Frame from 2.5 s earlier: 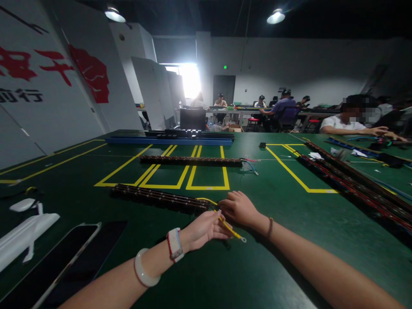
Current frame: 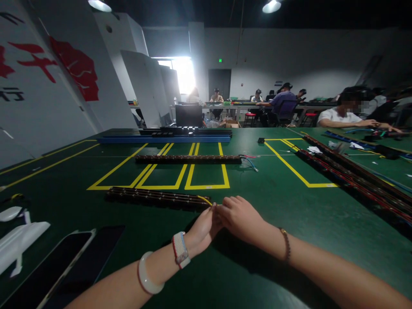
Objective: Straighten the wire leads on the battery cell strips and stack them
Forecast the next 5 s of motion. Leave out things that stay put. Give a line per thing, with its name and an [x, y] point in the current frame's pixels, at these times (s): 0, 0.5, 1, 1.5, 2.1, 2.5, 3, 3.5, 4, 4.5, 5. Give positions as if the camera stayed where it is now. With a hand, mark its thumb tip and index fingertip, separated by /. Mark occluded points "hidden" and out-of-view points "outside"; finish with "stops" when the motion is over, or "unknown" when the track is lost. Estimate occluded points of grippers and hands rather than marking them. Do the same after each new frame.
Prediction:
yellow wire lead with ring terminal: hidden [219, 209] [231, 218] [225, 225] [218, 233] [225, 213] [221, 205] [220, 206] [219, 208] [221, 207] [228, 218]
left hand: [218, 206]/[221, 208] [218, 204]/[225, 208] [219, 206]/[226, 207] [219, 208]/[224, 214] [218, 213]/[216, 221] [229, 220]/[230, 225] [227, 213]/[232, 227] [216, 204]/[221, 207] [217, 204]/[221, 207] [218, 204]/[223, 206] [222, 209]/[226, 211]
right hand: [220, 216]/[222, 214] [228, 214]/[226, 214] [229, 204]/[221, 199] [227, 200]/[220, 195] [229, 199]/[220, 195] [223, 214]/[220, 197] [224, 207]/[222, 207] [223, 216]/[219, 212] [223, 216]/[225, 214] [230, 210]/[225, 208] [225, 208]/[221, 203]

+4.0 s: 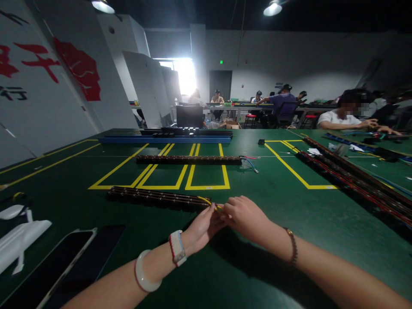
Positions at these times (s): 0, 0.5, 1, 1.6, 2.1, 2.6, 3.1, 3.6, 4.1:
yellow wire lead with ring terminal: [219, 209] [221, 208] [228, 218] [221, 228] [225, 217] [221, 209] [220, 211] [217, 214] [218, 208]
left hand: [217, 205]/[221, 208] [219, 205]/[224, 207] [222, 210]/[227, 211] [219, 212]/[223, 219] [219, 211]/[221, 225] [228, 216]/[230, 234] [218, 203]/[227, 208] stops
right hand: [223, 216]/[225, 214] [230, 211]/[225, 208] [225, 209]/[222, 204] [229, 207]/[221, 203] [221, 209]/[219, 197] [224, 212]/[220, 205] [222, 213]/[221, 212] [220, 218]/[221, 212] [228, 213]/[222, 207]

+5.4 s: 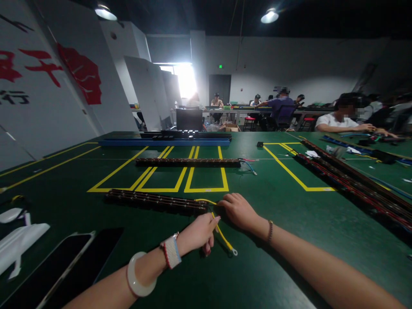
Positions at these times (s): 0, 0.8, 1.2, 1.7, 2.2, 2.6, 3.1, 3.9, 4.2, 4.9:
yellow wire lead with ring terminal: [221, 233] [218, 211] [217, 210] [216, 209] [228, 221] [228, 224] [212, 235] [219, 210] stops
left hand: [219, 218]/[218, 227] [221, 211]/[230, 227] [215, 207]/[223, 212] [216, 207]/[219, 212] [218, 209]/[222, 211] [219, 211]/[224, 214] [216, 214]/[215, 222] [230, 240]/[223, 242] [231, 233]/[224, 243] [216, 208]/[218, 212]
right hand: [225, 208]/[218, 206] [222, 213]/[217, 212] [220, 218]/[217, 213] [219, 222]/[217, 216] [227, 206]/[221, 201] [225, 210]/[218, 207] [225, 206]/[218, 204] [219, 215]/[218, 205] [221, 209]/[219, 209] [220, 221]/[218, 216]

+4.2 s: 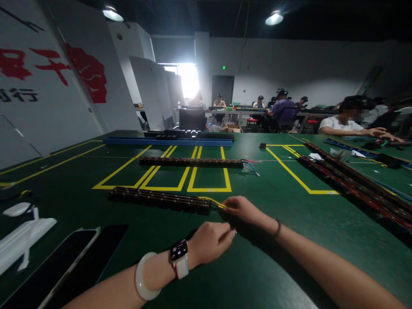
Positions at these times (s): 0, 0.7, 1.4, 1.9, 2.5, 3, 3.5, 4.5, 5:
yellow wire lead with ring terminal: [221, 208] [220, 209] [219, 211] [229, 224] [225, 230] [223, 235] [223, 212] stops
left hand: [234, 233]/[227, 242] [219, 208]/[221, 211] [219, 206]/[224, 212] [221, 209]/[225, 212] [223, 214]/[223, 221] [222, 218]/[218, 228] [235, 234]/[227, 244] [218, 208]/[222, 211] [218, 207]/[223, 211]
right hand: [224, 210]/[221, 209] [223, 221]/[221, 216] [227, 223]/[223, 217] [230, 206]/[222, 201] [229, 205]/[221, 199] [228, 206]/[221, 200] [222, 218]/[221, 209] [223, 220]/[219, 213] [227, 222]/[220, 216]

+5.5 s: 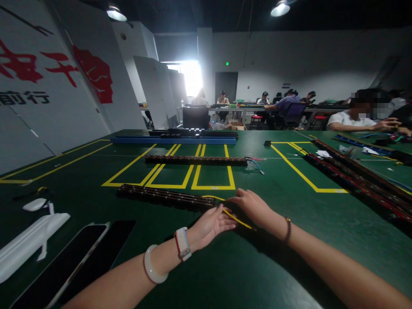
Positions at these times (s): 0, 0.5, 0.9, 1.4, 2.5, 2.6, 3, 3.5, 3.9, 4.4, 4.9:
yellow wire lead with ring terminal: [235, 219] [229, 217] [223, 233] [230, 231] hidden hidden hidden [225, 207] [232, 217] [231, 222] [221, 235]
left hand: [224, 206]/[230, 209] [223, 205]/[226, 211] [226, 215]/[222, 223] [232, 221]/[226, 228] [226, 206]/[234, 214] [224, 204]/[233, 211] [224, 207]/[226, 210] [223, 204]/[226, 208] [223, 203]/[230, 210] [224, 207]/[227, 210] [225, 215]/[220, 221]
right hand: [237, 204]/[228, 201] [234, 206]/[225, 202] [234, 205]/[225, 202] [230, 205]/[226, 200] [228, 206]/[226, 208] [227, 210]/[226, 208] [226, 220]/[223, 215] [230, 219]/[226, 215] [235, 205]/[228, 200] [231, 208]/[224, 202] [233, 206]/[225, 201]

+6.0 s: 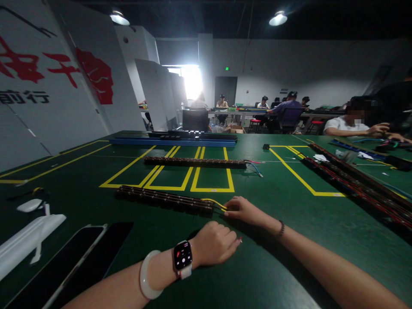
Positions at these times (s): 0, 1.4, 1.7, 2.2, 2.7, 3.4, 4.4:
yellow wire lead with ring terminal: [223, 211] [224, 213] [228, 217] [234, 226] [234, 222] [223, 238] [225, 210]
left hand: [238, 243]/[232, 247] [223, 210]/[228, 211] [224, 208]/[228, 213] [225, 211]/[227, 215] [228, 211]/[231, 213] [226, 222]/[221, 223] [240, 246]/[231, 244]
right hand: [225, 214]/[224, 210] [231, 224]/[226, 218] [233, 221]/[226, 216] [233, 208]/[226, 204] [230, 213]/[224, 206] [231, 209]/[225, 205] [226, 213]/[224, 212]

